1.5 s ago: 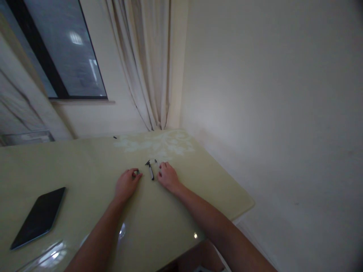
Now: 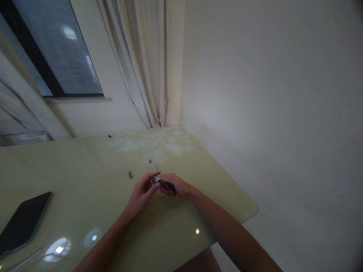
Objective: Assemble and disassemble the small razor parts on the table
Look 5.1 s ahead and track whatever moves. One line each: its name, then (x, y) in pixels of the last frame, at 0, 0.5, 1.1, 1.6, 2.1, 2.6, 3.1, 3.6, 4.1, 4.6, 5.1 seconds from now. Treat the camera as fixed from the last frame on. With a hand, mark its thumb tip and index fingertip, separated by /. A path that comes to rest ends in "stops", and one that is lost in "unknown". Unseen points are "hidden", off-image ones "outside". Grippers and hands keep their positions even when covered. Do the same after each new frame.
black and silver razor handle: (167, 186) (171, 181) (195, 163) (182, 168) (176, 176) (169, 184) (172, 180) (171, 186) (171, 185) (169, 186) (166, 186)
small razor blade cartridge: (130, 175) (130, 175) (130, 175) (130, 175) (140, 175) (158, 182) (158, 178) (159, 179) (159, 179) (159, 181) (161, 184)
small razor blade cartridge: (155, 179) (151, 177) (180, 163) stops
left hand: (158, 183)/(159, 174) (156, 180)/(154, 170) (182, 167)/(179, 158) (133, 177)/(127, 169) (142, 176)/(139, 171) (162, 186)/(160, 177) (159, 182)/(159, 173) (160, 184)/(161, 175) (160, 184)/(161, 175) (161, 186)/(161, 177) (164, 188)/(163, 182)
right hand: (159, 178)/(163, 188) (166, 170)/(164, 181) (200, 151)/(195, 157) (181, 156)/(178, 161) (170, 164)/(168, 172) (162, 181)/(159, 186) (166, 174)/(163, 184) (165, 178)/(167, 190) (165, 179)/(169, 190) (164, 181)/(171, 191) (163, 183)/(163, 192)

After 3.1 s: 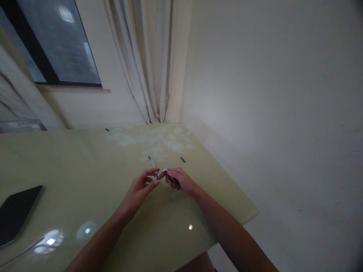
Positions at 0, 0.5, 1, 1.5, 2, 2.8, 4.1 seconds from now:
black and silver razor handle: (172, 178) (172, 184) (171, 183) (169, 183) (166, 184) (168, 175) (189, 158)
white toothbrush with dark bristles: (154, 165) (154, 165) (154, 165) (154, 165) (154, 165) (154, 165) (152, 173)
left hand: (159, 179)/(159, 170) (160, 181)/(160, 172) (159, 182)/(160, 172) (160, 184)/(161, 174) (163, 185)/(162, 179) (156, 177)/(154, 171) (155, 184)/(148, 190)
right hand: (167, 172)/(162, 181) (165, 176)/(166, 188) (166, 177)/(168, 188) (164, 178)/(171, 189) (163, 180)/(162, 189) (162, 175)/(163, 181) (183, 155)/(182, 157)

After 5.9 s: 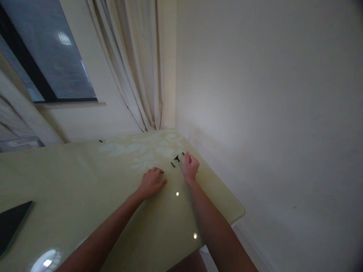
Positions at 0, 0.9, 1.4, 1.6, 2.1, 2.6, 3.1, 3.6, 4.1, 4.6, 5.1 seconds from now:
black and silver razor handle: (180, 165) (179, 160) (177, 163) (149, 173) (133, 182) (133, 182) (133, 182) (131, 182) (144, 180) (143, 192) (165, 167)
small razor blade cartridge: (176, 157) (176, 157) (173, 158) (144, 168) (130, 171) (130, 171) (130, 171) (130, 171) (141, 166) (130, 184) (141, 182)
small razor blade cartridge: (173, 165) (136, 179) (121, 186) (121, 185) (117, 183) stops
white toothbrush with dark bristles: (189, 161) (189, 161) (189, 161) (189, 161) (189, 161) (167, 167) (144, 178) (141, 183) (136, 177) stops
left hand: (163, 179)/(163, 174) (136, 182)/(134, 178) (120, 187)/(122, 182) (122, 186)/(124, 181) (120, 183)/(121, 178) (120, 183)/(121, 178) (118, 185)/(119, 179) (134, 188)/(128, 196) (139, 190)/(138, 194) (130, 188)/(135, 180) (145, 187)/(144, 176)
right hand: (188, 152)/(188, 163) (180, 158)/(181, 163) (178, 167)/(175, 164) (153, 175)/(150, 173) (153, 168)/(153, 165) (171, 170)/(168, 167) (145, 183)/(141, 180) (142, 178)/(140, 175) (139, 173)/(137, 180) (134, 182)/(137, 197) (168, 152)/(164, 166)

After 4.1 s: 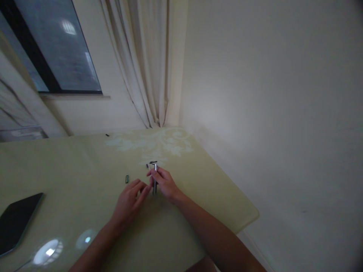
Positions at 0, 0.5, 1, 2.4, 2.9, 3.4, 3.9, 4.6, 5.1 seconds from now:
black and silver razor handle: (155, 178) (156, 190) (177, 165) (177, 166) (161, 179) (161, 181) (158, 182) (156, 184) (155, 184)
small razor blade cartridge: (153, 162) (142, 181) (153, 179) hidden (180, 164) stops
small razor blade cartridge: (127, 179) (127, 179) (127, 179) (127, 178) (148, 181) (149, 184) (145, 179) stops
left hand: (150, 187)/(148, 191) (142, 185)/(146, 176) (156, 184)/(154, 173) (129, 179)/(128, 174) (149, 185)/(147, 177) (150, 189)/(149, 176) (147, 185)/(147, 174) (147, 184)/(148, 175) (147, 186)/(146, 179)
right hand: (152, 170)/(147, 176) (147, 179)/(149, 194) (179, 150)/(174, 164) (173, 155)/(174, 167) (150, 179)/(149, 182) (149, 181)/(148, 183) (155, 171)/(147, 184) (152, 178)/(146, 191) (150, 181)/(158, 191)

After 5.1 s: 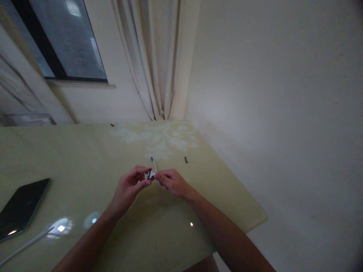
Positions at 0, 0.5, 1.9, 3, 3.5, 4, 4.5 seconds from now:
black and silver razor handle: (159, 179) (163, 178) (161, 180) (163, 177) (164, 174) (190, 153) (195, 155)
small razor blade cartridge: (149, 175) (150, 177) (150, 177) (150, 175) (150, 173) (182, 147) (190, 151)
left hand: (151, 179)/(151, 172) (153, 181)/(153, 174) (152, 183)/(152, 172) (152, 180)/(151, 172) (152, 178)/(151, 171) (160, 185)/(162, 175) (161, 185)/(153, 186)
right hand: (155, 175)/(162, 186) (155, 177)/(154, 186) (156, 178)/(156, 189) (154, 176)/(158, 185) (155, 176)/(155, 182) (184, 153)/(183, 155) (192, 154)/(193, 154)

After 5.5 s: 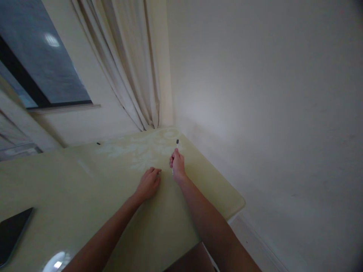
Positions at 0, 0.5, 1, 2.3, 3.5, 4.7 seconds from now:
small razor blade cartridge: (166, 167) (164, 169) (137, 179) (144, 186) (129, 177) (133, 181)
white toothbrush with dark bristles: (175, 156) (174, 158) (152, 173) (152, 174) (151, 174) (148, 179)
left hand: (159, 177)/(161, 171) (164, 172)/(161, 169) (142, 182)/(136, 177) (148, 189)/(148, 178) (137, 181)/(135, 173) (139, 183)/(137, 174)
right hand: (175, 147)/(173, 157) (173, 149)/(170, 159) (143, 177)/(143, 184) (145, 182)/(149, 184) (148, 176)/(148, 182) (147, 178)/(147, 183)

